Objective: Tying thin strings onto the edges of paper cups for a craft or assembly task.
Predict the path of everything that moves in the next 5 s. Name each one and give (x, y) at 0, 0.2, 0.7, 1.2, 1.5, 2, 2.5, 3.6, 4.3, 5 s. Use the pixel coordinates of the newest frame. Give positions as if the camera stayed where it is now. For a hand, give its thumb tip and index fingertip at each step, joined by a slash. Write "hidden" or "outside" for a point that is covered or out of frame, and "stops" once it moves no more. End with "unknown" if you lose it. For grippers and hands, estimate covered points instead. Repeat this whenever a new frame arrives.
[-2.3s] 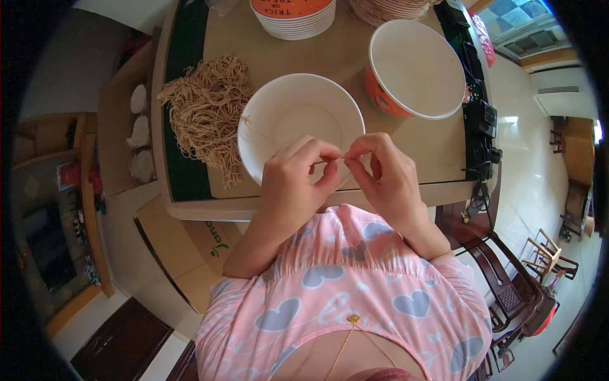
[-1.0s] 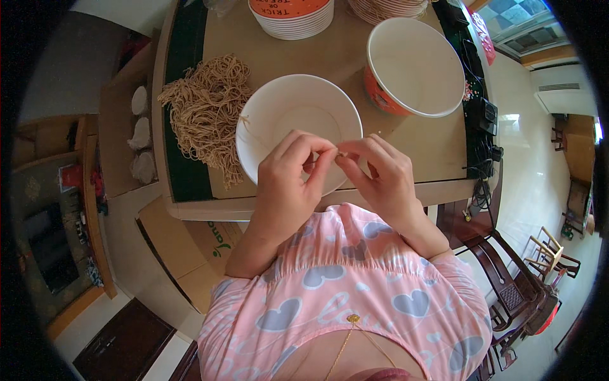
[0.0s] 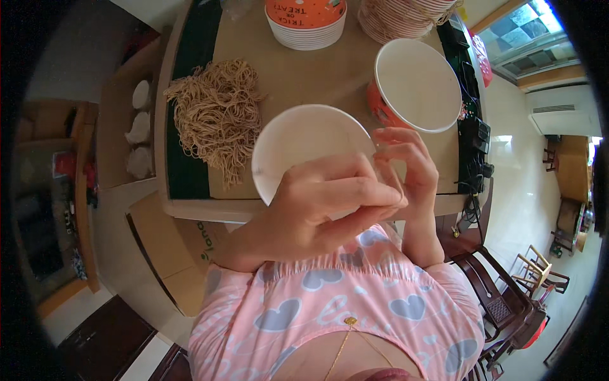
orange Halloween paper cup: (314, 152) (341, 173) (324, 199) (318, 172) outside outside outside hidden hidden hidden
orange Halloween paper cup: (414, 88) (414, 88) (414, 88) (414, 88) (414, 88) (414, 88) (414, 88) (432, 82) (291, 98) (345, 109)
thin tan string: (392, 176) (353, 129) (335, 136) (319, 144) hidden hidden hidden hidden hidden hidden
left hand: (377, 208)/(392, 200) (295, 123)/(301, 117) (284, 167)/(286, 164) (253, 156)/(263, 132) unknown
right hand: (379, 160)/(383, 147) (395, 143)/(395, 140) (367, 169)/(363, 164) (388, 166)/(371, 135) unknown

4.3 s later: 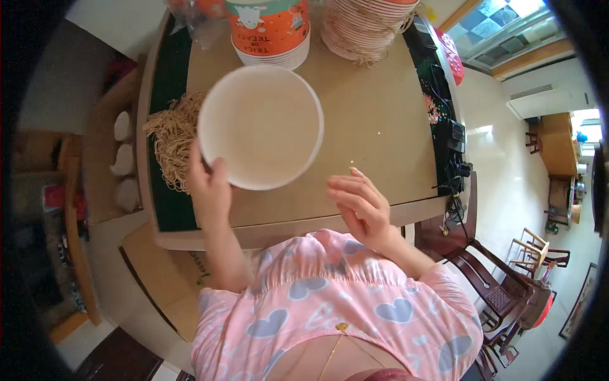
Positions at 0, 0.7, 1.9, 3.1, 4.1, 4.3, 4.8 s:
orange Halloween paper cup: (261, 128) (313, 133) (328, 132) stops
thin tan string: hidden hidden (147, 151) (309, 193) (275, 187) (309, 207) (340, 195)
left hand: (220, 158)/(208, 130) (266, 147)/(257, 121) (137, 168)/(142, 160) (197, 170)/(197, 159) (296, 218)/(299, 208) (271, 211)/(274, 200) (275, 177)/(274, 170)
right hand: (330, 212)/(322, 189) (402, 109)/(419, 99) (402, 132)/(401, 125) (456, 239)/(446, 225) (302, 227)/(291, 194) (356, 209)/(345, 205) (394, 171)/(394, 163)

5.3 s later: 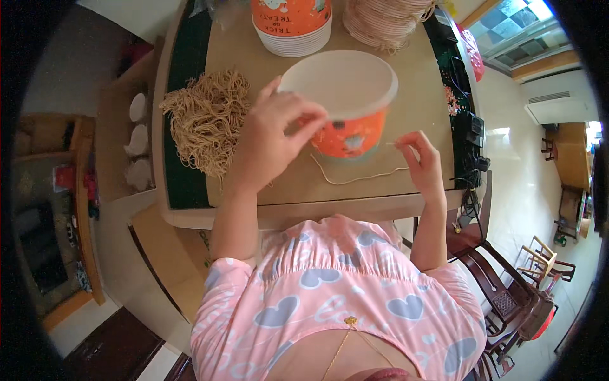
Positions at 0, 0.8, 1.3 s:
orange Halloween paper cup: (343, 103) (324, 76) (327, 67)
left hand: (319, 122)/(316, 115) (359, 108)/(355, 102) (361, 100)/(361, 96)
right hand: (401, 147)/(400, 144) (373, 112)/(374, 107) (361, 125)/(366, 122)

